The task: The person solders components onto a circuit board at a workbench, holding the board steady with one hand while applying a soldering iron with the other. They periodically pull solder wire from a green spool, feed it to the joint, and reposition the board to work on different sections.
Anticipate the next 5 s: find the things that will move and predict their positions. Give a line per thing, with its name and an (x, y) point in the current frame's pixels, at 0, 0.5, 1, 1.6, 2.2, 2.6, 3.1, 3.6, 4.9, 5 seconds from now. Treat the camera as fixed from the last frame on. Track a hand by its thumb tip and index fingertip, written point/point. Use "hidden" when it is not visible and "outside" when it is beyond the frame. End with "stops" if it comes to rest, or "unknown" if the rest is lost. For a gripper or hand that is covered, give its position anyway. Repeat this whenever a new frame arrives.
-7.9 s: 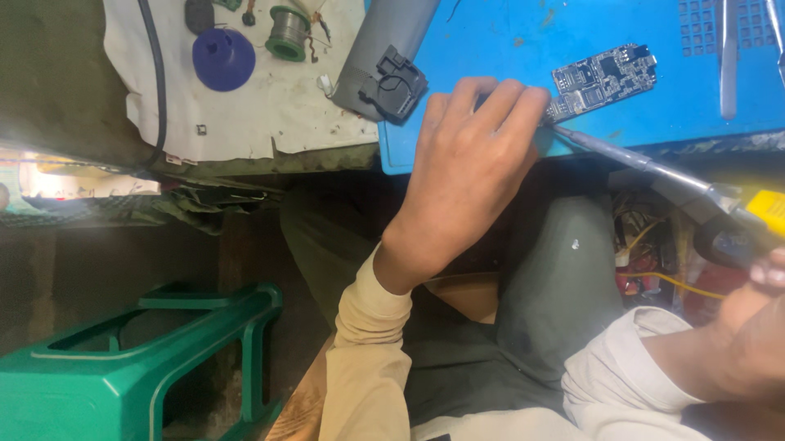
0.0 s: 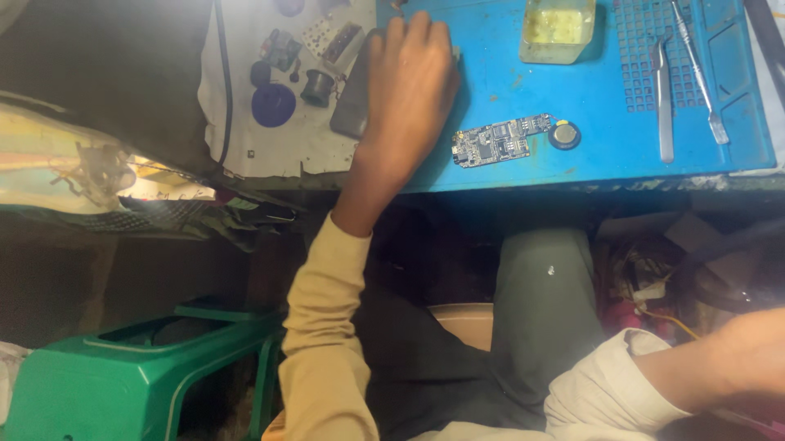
yellow-handled soldering iron: hidden hidden hidden (667, 102) (698, 98) (744, 155) (683, 179) (667, 197) (782, 207) outside
small LED with red and black wires: hidden (423, 168) (520, 197) (535, 188) (518, 188) (499, 173) (556, 228) (577, 263) (494, 175) (501, 170)
left hand: (441, 61)/(437, 45) (423, 167)/(412, 127) (506, 200)/(506, 179) (532, 196)/(526, 173) (517, 199)/(513, 181) (500, 182)/(499, 170) (536, 228)/(529, 214) (559, 276)/(556, 267) (491, 184)/(486, 174) (497, 178)/(492, 162)

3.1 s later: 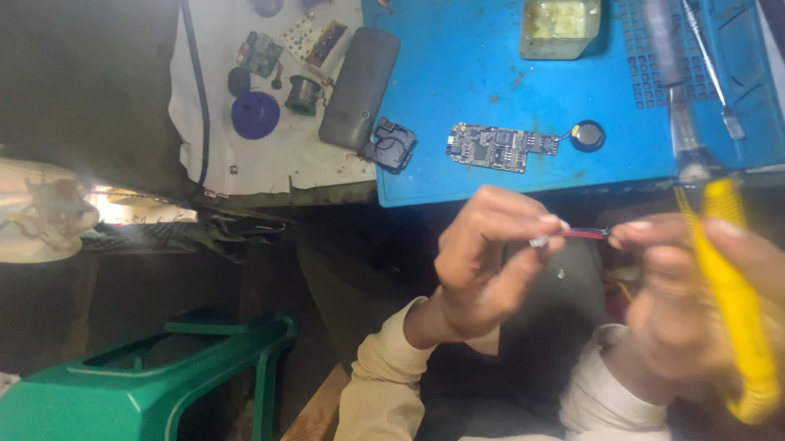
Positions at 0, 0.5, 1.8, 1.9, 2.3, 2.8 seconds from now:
yellow-handled soldering iron: (699, 178) (683, 196) outside outside outside outside
small LED with red and black wires: (569, 234) (594, 270) (503, 182) (511, 176) (512, 183) (519, 176)
left hand: (551, 237)/(545, 223) (578, 288)/(575, 278) (501, 192)/(495, 182) (506, 184)/(502, 170) (523, 186)/(504, 182) (531, 191)/(508, 175)
right hand: (673, 244)/(682, 212) (632, 287)/(693, 256) outside/(740, 280) outside/(771, 276) outside/(764, 277) outside/(765, 266)

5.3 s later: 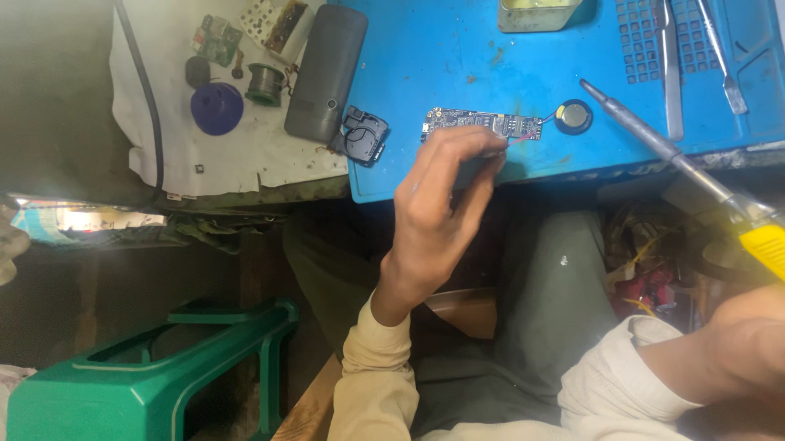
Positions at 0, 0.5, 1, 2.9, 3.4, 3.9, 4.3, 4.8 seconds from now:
yellow-handled soldering iron: hidden hidden (745, 218) hidden hidden hidden (674, 244) (689, 247)
small LED with red and black wires: (512, 142) (513, 177) (532, 171) (526, 157) stops
left hand: (493, 161)/(493, 140) (484, 187)/(488, 183) (517, 179)/(528, 158) (510, 163)/(514, 148) stops

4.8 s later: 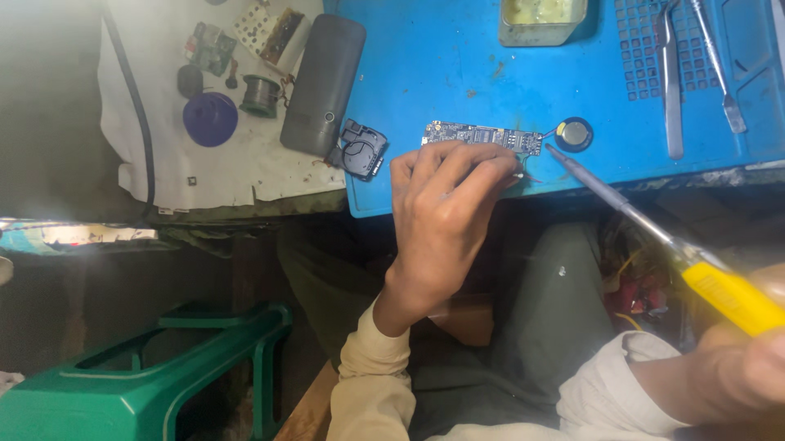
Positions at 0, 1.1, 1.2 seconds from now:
yellow-handled soldering iron: (687, 257) (758, 190) (765, 183)
right hand: (768, 326)/(754, 302) (767, 322)/(768, 313) (767, 322)/(768, 313)

